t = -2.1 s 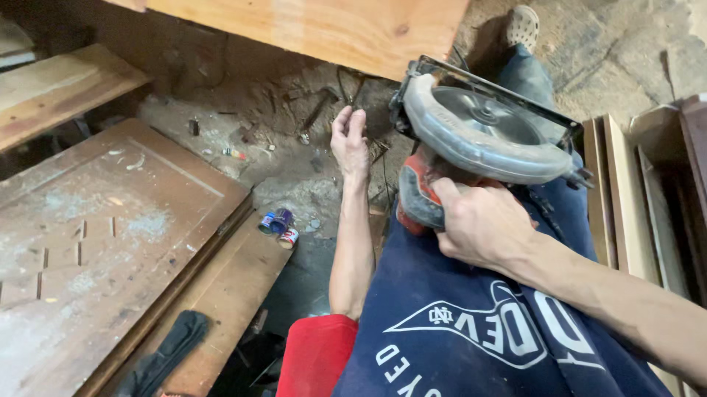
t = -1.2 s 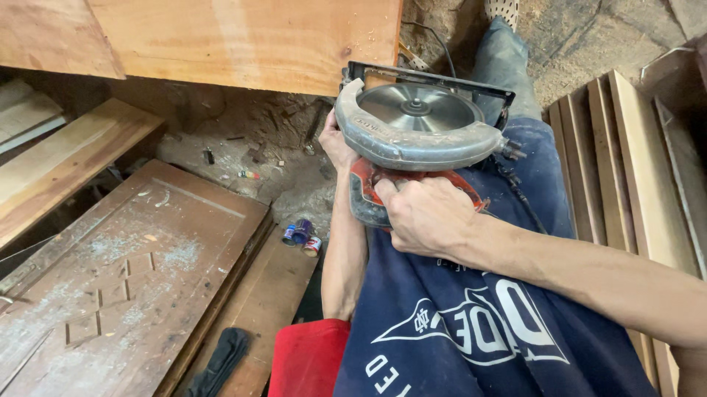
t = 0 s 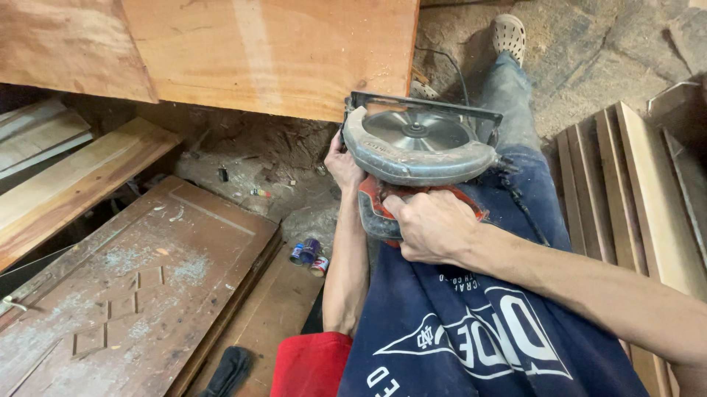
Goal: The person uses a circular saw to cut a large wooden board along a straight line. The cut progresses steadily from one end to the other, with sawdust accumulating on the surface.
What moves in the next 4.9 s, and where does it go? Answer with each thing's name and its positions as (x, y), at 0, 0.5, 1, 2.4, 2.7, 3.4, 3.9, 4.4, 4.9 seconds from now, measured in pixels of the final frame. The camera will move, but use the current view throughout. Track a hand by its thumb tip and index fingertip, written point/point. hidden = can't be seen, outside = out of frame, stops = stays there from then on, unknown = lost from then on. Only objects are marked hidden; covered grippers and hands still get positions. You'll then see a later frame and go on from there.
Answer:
red and grey circular saw: (418, 162) (417, 159) (420, 158) (415, 158) (413, 159) (409, 155) (409, 154) (404, 155) (401, 153)
left hand: (360, 136)/(348, 123) (356, 136)/(348, 124) (356, 137)/(349, 126) (353, 133)/(346, 124) (351, 134)/(345, 124) (347, 132)/(339, 124) stops
right hand: (411, 233)/(396, 205) (408, 234)/(395, 208) (409, 236)/(397, 208) (406, 233)/(395, 205) (404, 235)/(393, 206) (397, 232)/(390, 204) (399, 230)/(392, 204) (398, 227)/(385, 202) (381, 231)/(382, 203)

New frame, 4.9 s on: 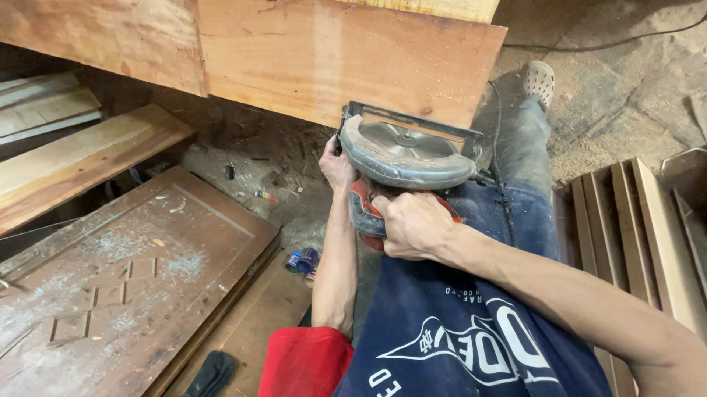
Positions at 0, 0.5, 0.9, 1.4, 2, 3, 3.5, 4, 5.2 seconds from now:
red and grey circular saw: (405, 164) (405, 164) (403, 164) (400, 163) (396, 161) (394, 161) (387, 164) (385, 163) (383, 159)
left hand: (350, 140)/(345, 130) (348, 140)/(342, 131) (347, 139)/(340, 131) (344, 139)/(337, 129) (342, 139)/(334, 129) (339, 137)/(332, 127) (334, 140)/(325, 130) stops
right hand: (380, 234)/(383, 208) (393, 231)/(383, 208) (377, 235)/(378, 207) (383, 232)/(377, 207) (384, 230)/(374, 209) (382, 233)/(370, 206) (366, 234)/(365, 211) (355, 239)/(365, 213) (360, 229)/(360, 205)

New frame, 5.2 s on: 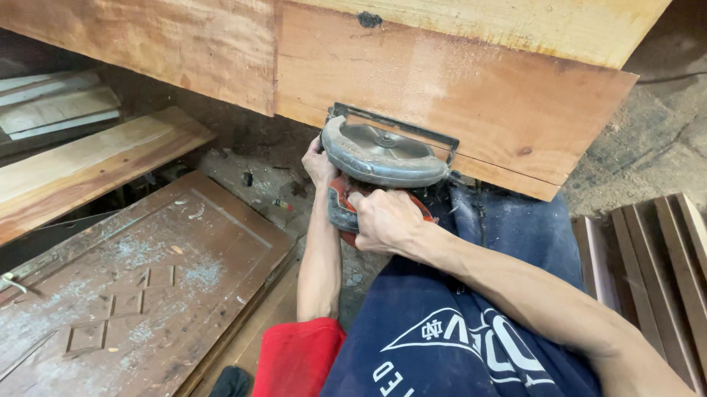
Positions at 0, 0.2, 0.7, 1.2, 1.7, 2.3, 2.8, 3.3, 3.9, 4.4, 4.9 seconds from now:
red and grey circular saw: (383, 163) (385, 165) (384, 163) (382, 161) (380, 161) (378, 163) (378, 165) (375, 165) (372, 165) (372, 165) (362, 167)
left hand: (333, 141)/(327, 132) (334, 141)/(328, 130) (333, 140)/(327, 131) (331, 141)/(326, 130) (331, 139)/(324, 130) (329, 140)/(322, 134) (325, 144)/(307, 133) (324, 145)/(315, 136) (322, 143)/(316, 136) (322, 144)/(314, 136) (316, 141)/(311, 137)
right hand: (357, 229)/(359, 206) (349, 232)/(362, 208) (358, 229)/(360, 207) (353, 228)/(359, 207) (348, 229)/(359, 207) (348, 229)/(358, 208) (345, 233)/(354, 208) (342, 234)/(351, 206) (342, 234)/(349, 208) (341, 235)/(349, 211) (343, 233)/(338, 210)

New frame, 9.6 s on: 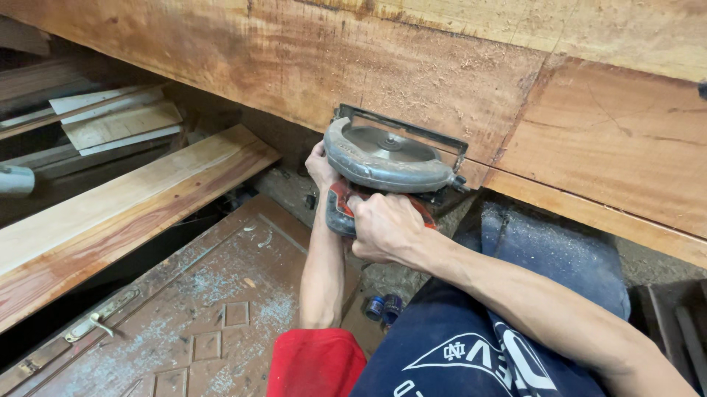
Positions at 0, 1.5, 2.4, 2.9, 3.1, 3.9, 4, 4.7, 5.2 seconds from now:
red and grey circular saw: (388, 169) (399, 150) (401, 158) (409, 189) (410, 187) (411, 184) (412, 183) (410, 181) (406, 177)
left hand: (338, 141)/(334, 138) (348, 134)/(346, 132) (345, 136)/(339, 131) (350, 152)/(344, 147) stops
right hand: (370, 236)/(362, 215) (391, 229)/(382, 208) (375, 231)/(368, 202) (386, 262)/(375, 230) (388, 261)/(376, 228) (392, 254)/(377, 227) (390, 254)/(377, 227) (389, 250)/(375, 219) (385, 245)/(374, 217)

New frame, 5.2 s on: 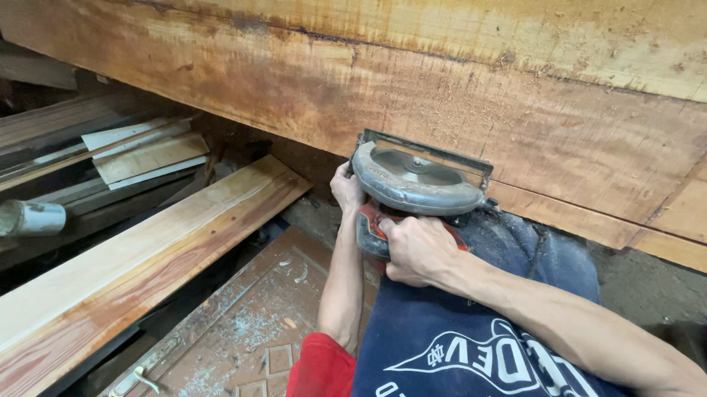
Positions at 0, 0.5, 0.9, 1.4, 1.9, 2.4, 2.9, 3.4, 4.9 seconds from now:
right hand: (402, 257)/(390, 231) (401, 258)/(388, 232) (397, 259)/(386, 233) (399, 257)/(385, 232) (398, 258)/(385, 233) (393, 257)/(383, 229) (391, 255)/(380, 228) stops

